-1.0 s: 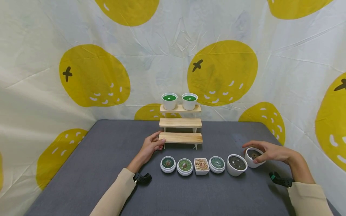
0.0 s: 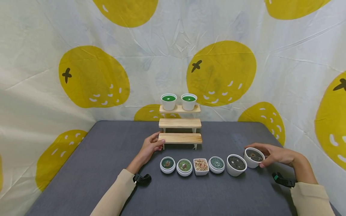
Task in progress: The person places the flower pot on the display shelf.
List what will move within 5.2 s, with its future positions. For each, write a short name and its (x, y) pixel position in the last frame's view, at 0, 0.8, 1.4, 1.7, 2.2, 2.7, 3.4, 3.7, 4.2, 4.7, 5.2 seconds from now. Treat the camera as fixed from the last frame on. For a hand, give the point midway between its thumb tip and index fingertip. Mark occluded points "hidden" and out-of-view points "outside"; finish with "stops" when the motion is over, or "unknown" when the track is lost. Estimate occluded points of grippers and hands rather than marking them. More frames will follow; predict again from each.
small white round flower pot with brown soil: (254, 158) (251, 149) (248, 144) (247, 142) (246, 140) (244, 138) (240, 137) (239, 136) (232, 132) (224, 129) (217, 126)
right hand: (258, 156) (254, 149) (250, 143) (250, 141) (249, 139) (246, 138) (242, 136) (241, 135) (234, 130) (226, 127) (219, 124)

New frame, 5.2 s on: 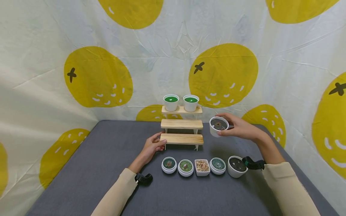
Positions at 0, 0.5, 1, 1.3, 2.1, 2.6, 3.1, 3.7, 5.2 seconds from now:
small white round flower pot with brown soil: (218, 127) (213, 124) (207, 123) (205, 123) (196, 121) (192, 119) (188, 118) (183, 117) (177, 116)
right hand: (220, 125) (214, 123) (208, 122) (206, 121) (198, 120) (193, 119) (189, 117) (184, 117) (178, 114)

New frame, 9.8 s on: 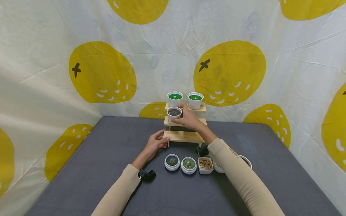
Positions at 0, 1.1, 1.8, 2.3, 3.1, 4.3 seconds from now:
right hand: (178, 114) (178, 115) (196, 113) (220, 120) (237, 143) (247, 159)

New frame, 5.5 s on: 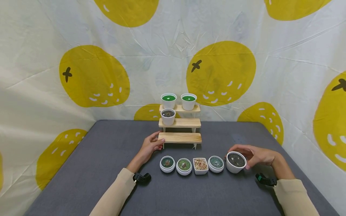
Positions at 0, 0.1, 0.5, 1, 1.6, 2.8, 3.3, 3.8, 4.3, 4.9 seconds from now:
white round flower pot with dark soil: (236, 162) (235, 160) (235, 157) (234, 148) (232, 136) (224, 130) (220, 130) (214, 127) (209, 124) (204, 122)
right hand: (241, 160) (241, 159) (242, 156) (240, 148) (237, 136) (227, 126) (223, 128) (217, 125) (212, 122) (207, 120)

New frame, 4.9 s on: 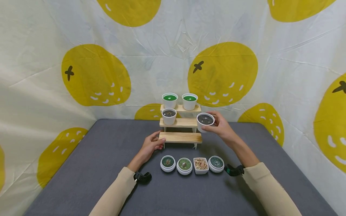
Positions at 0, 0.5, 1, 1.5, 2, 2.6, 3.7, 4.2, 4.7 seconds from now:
white round flower pot with dark soil: (205, 122) (202, 120) (199, 117) (198, 115) stops
right hand: (208, 120) (204, 118) (202, 115) (201, 113) (199, 112) stops

